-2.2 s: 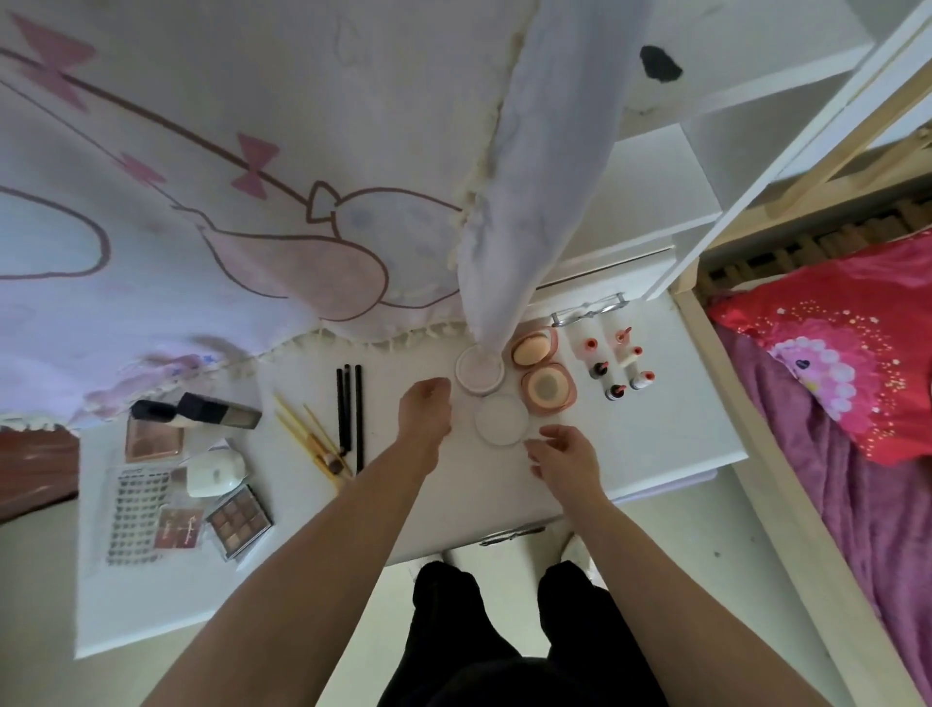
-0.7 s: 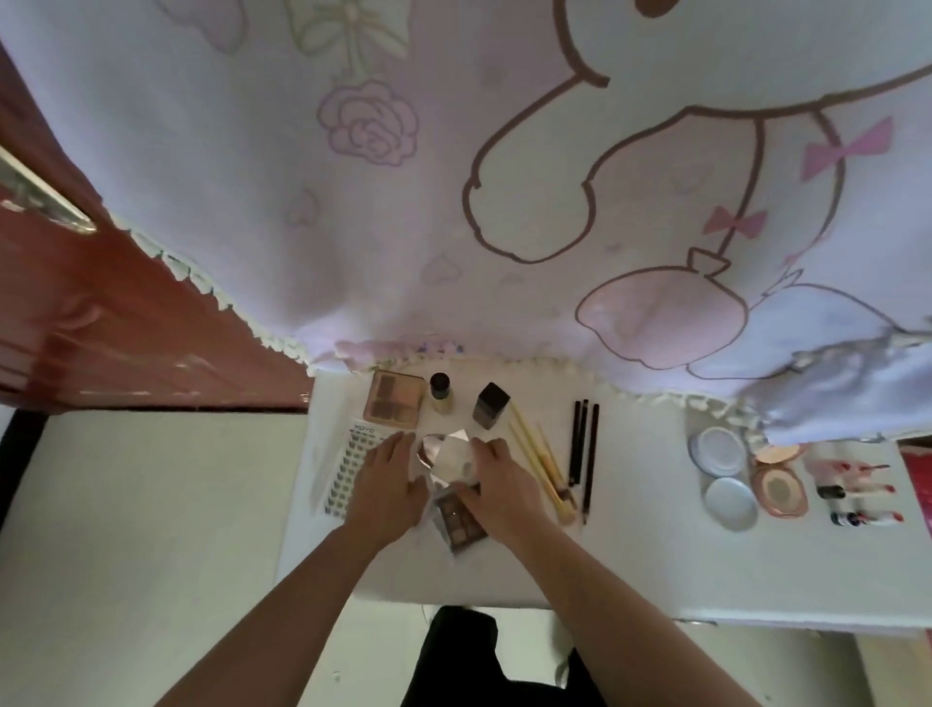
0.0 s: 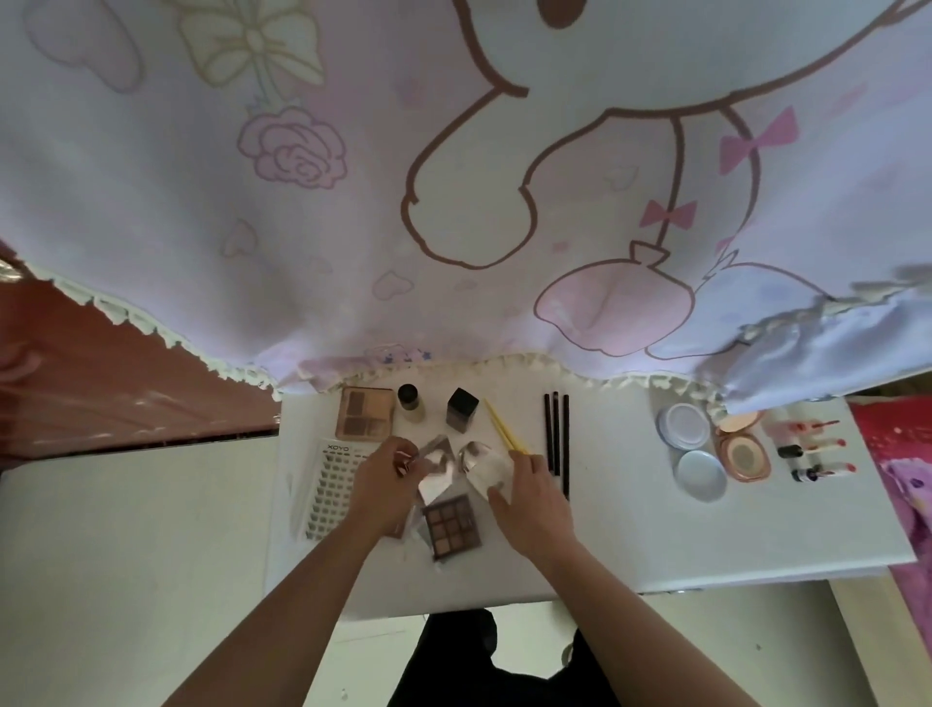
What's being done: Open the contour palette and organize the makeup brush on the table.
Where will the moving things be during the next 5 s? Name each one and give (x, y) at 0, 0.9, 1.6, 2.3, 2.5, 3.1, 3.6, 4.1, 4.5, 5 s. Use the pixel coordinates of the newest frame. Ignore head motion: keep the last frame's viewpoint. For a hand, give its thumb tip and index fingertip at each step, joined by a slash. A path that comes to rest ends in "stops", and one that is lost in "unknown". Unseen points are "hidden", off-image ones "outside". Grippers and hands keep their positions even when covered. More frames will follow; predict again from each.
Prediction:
silver contour palette: (435, 469) (568, 516) (766, 605) (830, 628) (837, 630) (787, 579) (713, 517) (695, 476) (708, 452) (707, 454)
left hand: (427, 462)/(414, 458) (547, 475)/(553, 479) (719, 561)/(704, 538) (760, 568)/(747, 560) (745, 558)/(746, 546) (684, 536)/(701, 526) (639, 518)/(657, 500) (633, 499)/(642, 487) (628, 479)/(635, 467) (602, 471)/(598, 448)
right hand: (492, 482)/(511, 453) (574, 522)/(581, 500) (729, 596)/(731, 605) (771, 608)/(765, 613) (790, 578)/(772, 594) (797, 512)/(761, 515) (719, 512)/(703, 501) (685, 520)/(672, 508) (694, 495)/(692, 502) (683, 490)/(679, 483)

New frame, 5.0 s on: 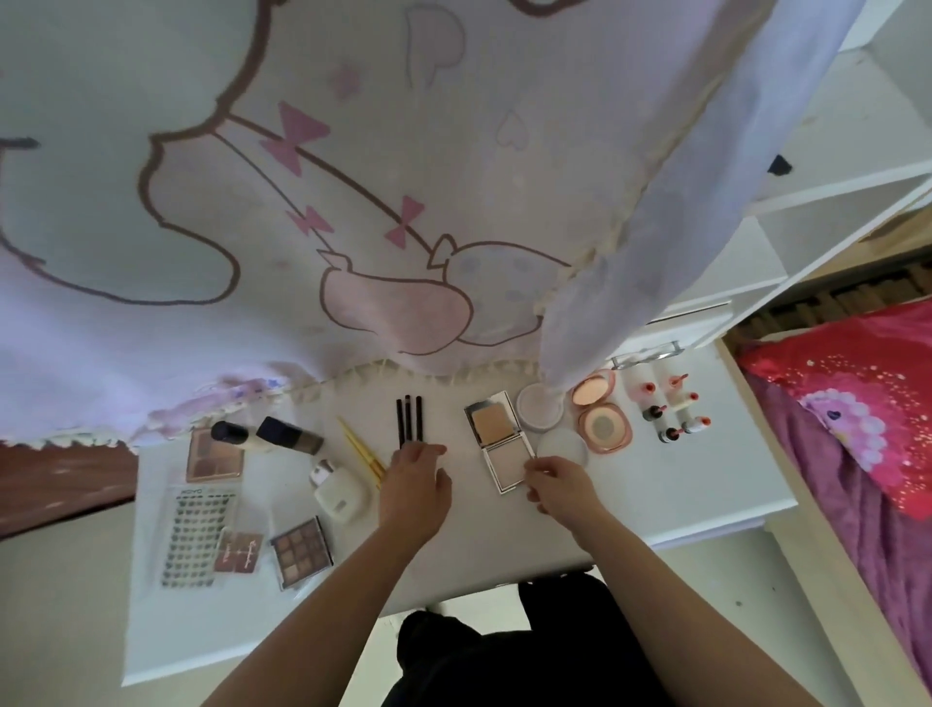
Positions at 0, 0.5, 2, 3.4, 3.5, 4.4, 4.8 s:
long black eyebrow pencil: (419, 420) (411, 450) (365, 442) (306, 481) (314, 472) (312, 482) (392, 471)
large yellow makeup brush: (361, 452) (342, 491) (328, 493) stops
yellow brush with dark bristles: (371, 458) (349, 487) hidden hidden hidden hidden hidden
left hand: (440, 471)/(441, 447) (346, 552)/(348, 509) (345, 409)/(353, 417) (325, 435)/(340, 446) (320, 420)/(328, 440) (328, 425)/(337, 442) (411, 444)/(422, 455)
right hand: (530, 475)/(525, 469) (413, 481)/(425, 466) (450, 452)/(434, 475) (529, 424)/(515, 452) (472, 457)/(465, 461) (428, 484)/(422, 478) (465, 501)/(461, 502)

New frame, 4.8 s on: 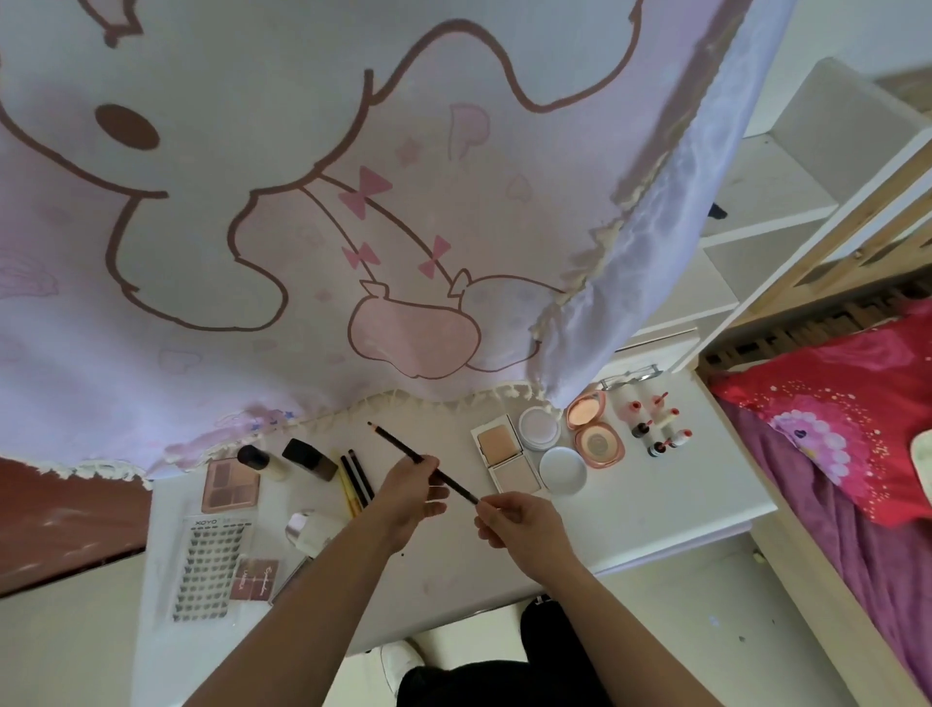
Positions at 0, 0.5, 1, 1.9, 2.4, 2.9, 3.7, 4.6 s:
long black eyebrow pencil: (427, 465) (476, 453) (466, 451) stops
black makeup pen: (361, 475) (361, 475) (361, 475) (374, 477) (399, 466) (343, 447) (386, 442) (426, 492)
black pen cap: hidden hidden hidden hidden hidden (446, 472) (469, 461) (474, 477)
left hand: (430, 458)/(440, 468) (481, 472)/(466, 468) (418, 486)/(417, 484) (330, 514)/(341, 515) (373, 420)/(385, 422) (309, 417)/(316, 421) (380, 471)/(378, 475) (434, 516)/(425, 508)
right hand: (483, 508)/(478, 510) (516, 523)/(529, 510) (508, 500)/(510, 495) (404, 515)/(407, 512) (423, 489)/(410, 501) (454, 482)/(451, 507) (468, 478)/(472, 511) (473, 490)/(486, 503)

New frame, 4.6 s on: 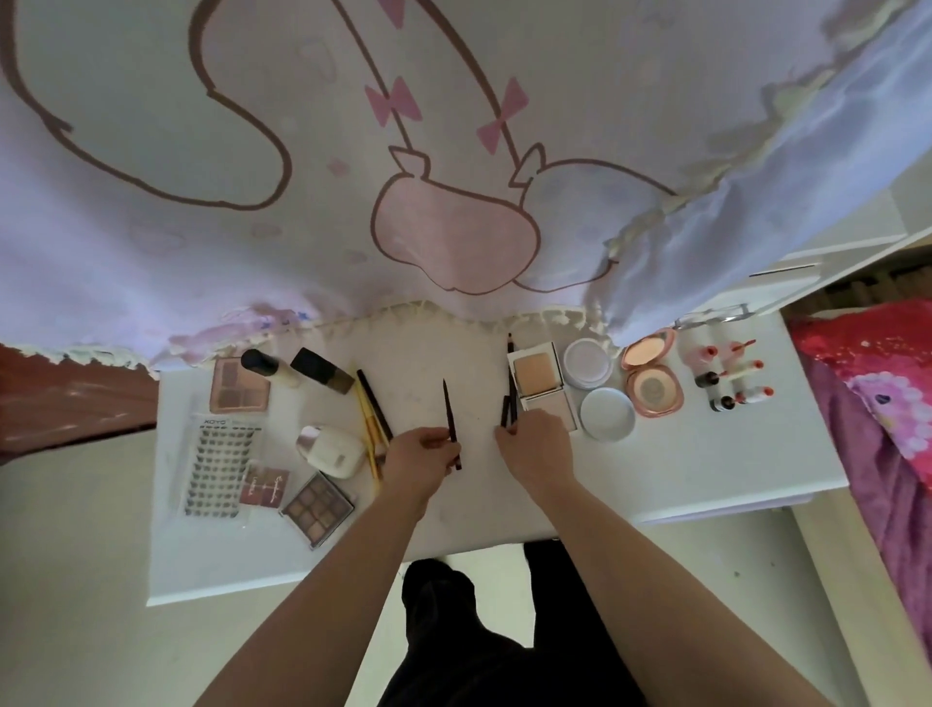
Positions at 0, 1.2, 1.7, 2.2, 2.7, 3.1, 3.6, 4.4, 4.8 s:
black makeup pen: (451, 424) (496, 403) stops
black makeup pen: (374, 405) (371, 413) (425, 429) (424, 417) (472, 428) (493, 395) (487, 424) (467, 401) (465, 415)
black pen cap: hidden hidden hidden hidden (343, 346) (398, 383) (420, 430) (480, 413) (493, 408)
left hand: (456, 447)/(447, 436) (330, 497)/(341, 465) (341, 472)/(341, 451) (394, 361)/(414, 366) (325, 316)/(338, 327) (381, 362)/(396, 372) (425, 446)/(426, 441) (480, 413)/(480, 412) (458, 409)/(460, 410)
right hand: (503, 424)/(515, 439) (393, 445)/(402, 452) (449, 457)/(450, 452) (461, 429)/(435, 451) (504, 431)/(504, 449) (516, 416)/(496, 428) (487, 456)/(486, 473) (523, 465)/(519, 463) (520, 454)/(512, 448)

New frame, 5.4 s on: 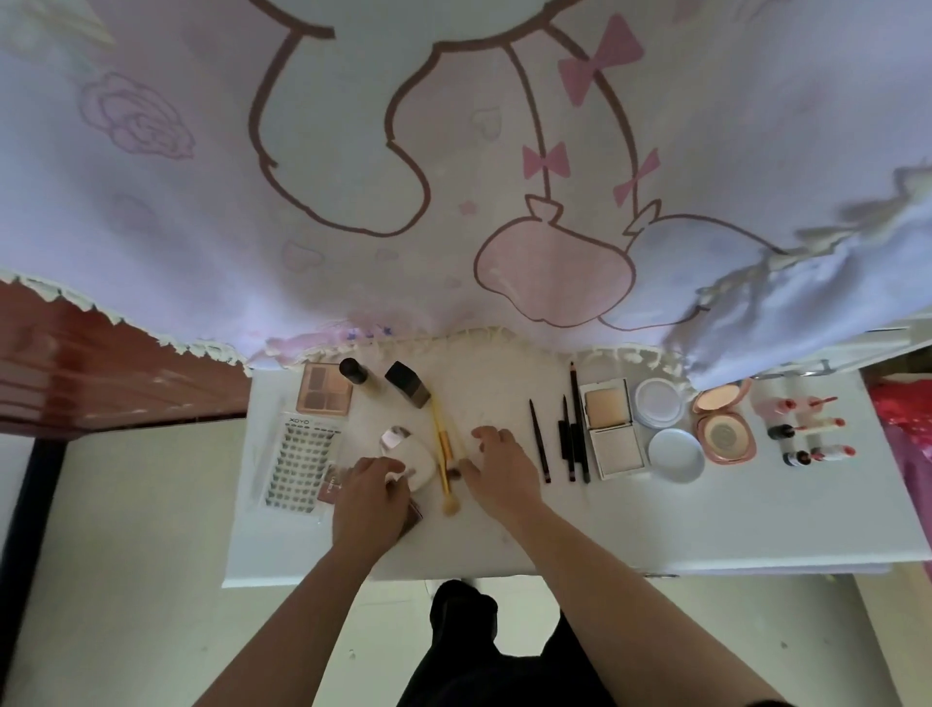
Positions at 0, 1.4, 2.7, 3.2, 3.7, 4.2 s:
large yellow makeup brush: (443, 464) (443, 464) (443, 464) (444, 465) (532, 435) (510, 457)
yellow brush with dark bristles: (447, 443) (475, 440) (511, 480) stops
thin yellow makeup brush: (460, 439) (537, 422) (534, 434) (539, 464) stops
left hand: (399, 476)/(400, 466) (474, 433)/(469, 427) (469, 434)/(470, 430) (403, 468)/(404, 443) (495, 438)/(496, 439) (518, 496)/(506, 498)
right hand: (463, 456)/(473, 430) (552, 454)/(535, 441) (530, 459)/(530, 455) (456, 493)/(458, 484) (541, 429)/(548, 429) (552, 501)/(556, 493)

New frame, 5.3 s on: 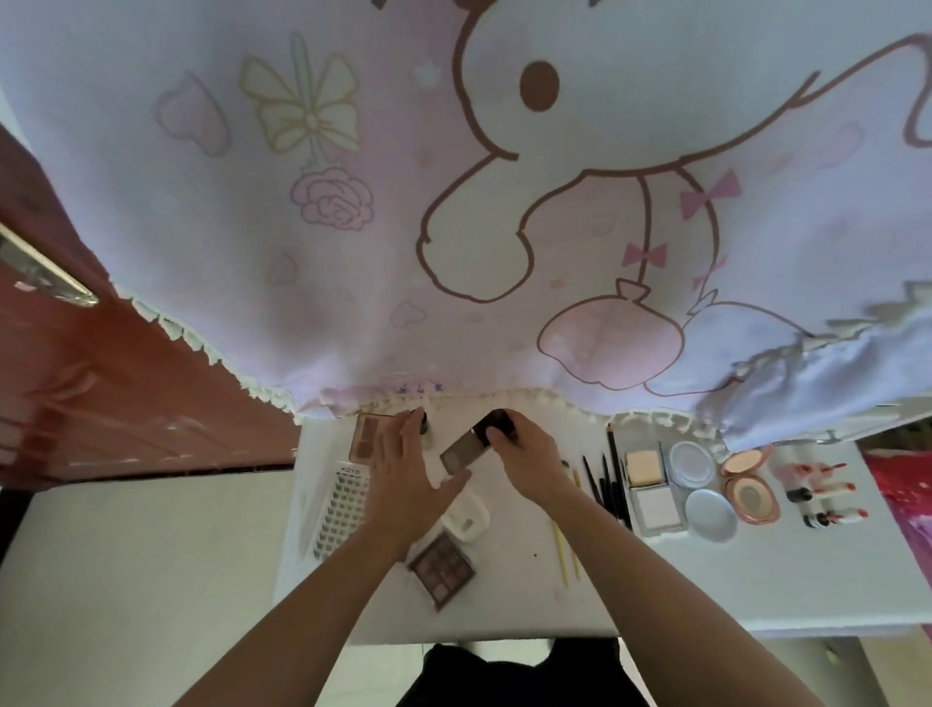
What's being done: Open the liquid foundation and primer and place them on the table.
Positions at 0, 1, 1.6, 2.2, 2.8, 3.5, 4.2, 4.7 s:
square glass foundation bottle: (470, 445) (524, 457) (537, 462) (453, 455) (468, 454) (510, 415) stops
square black foundation cap: (495, 427) (555, 455) (566, 455) (614, 430) (552, 424) stops
left hand: (467, 470)/(419, 414) (519, 466)/(505, 460) (521, 478)/(519, 471) (486, 463)/(461, 472) (491, 454)/(476, 446) (533, 418)/(509, 407) (449, 478)/(439, 462) (407, 505)/(388, 480)
right hand: (493, 428)/(490, 423) (561, 409)/(563, 410) (564, 416)/(571, 442) (627, 395)/(613, 424) (556, 433)/(551, 409) (555, 430)/(543, 413) (549, 435)/(559, 430) (416, 437)/(408, 410)

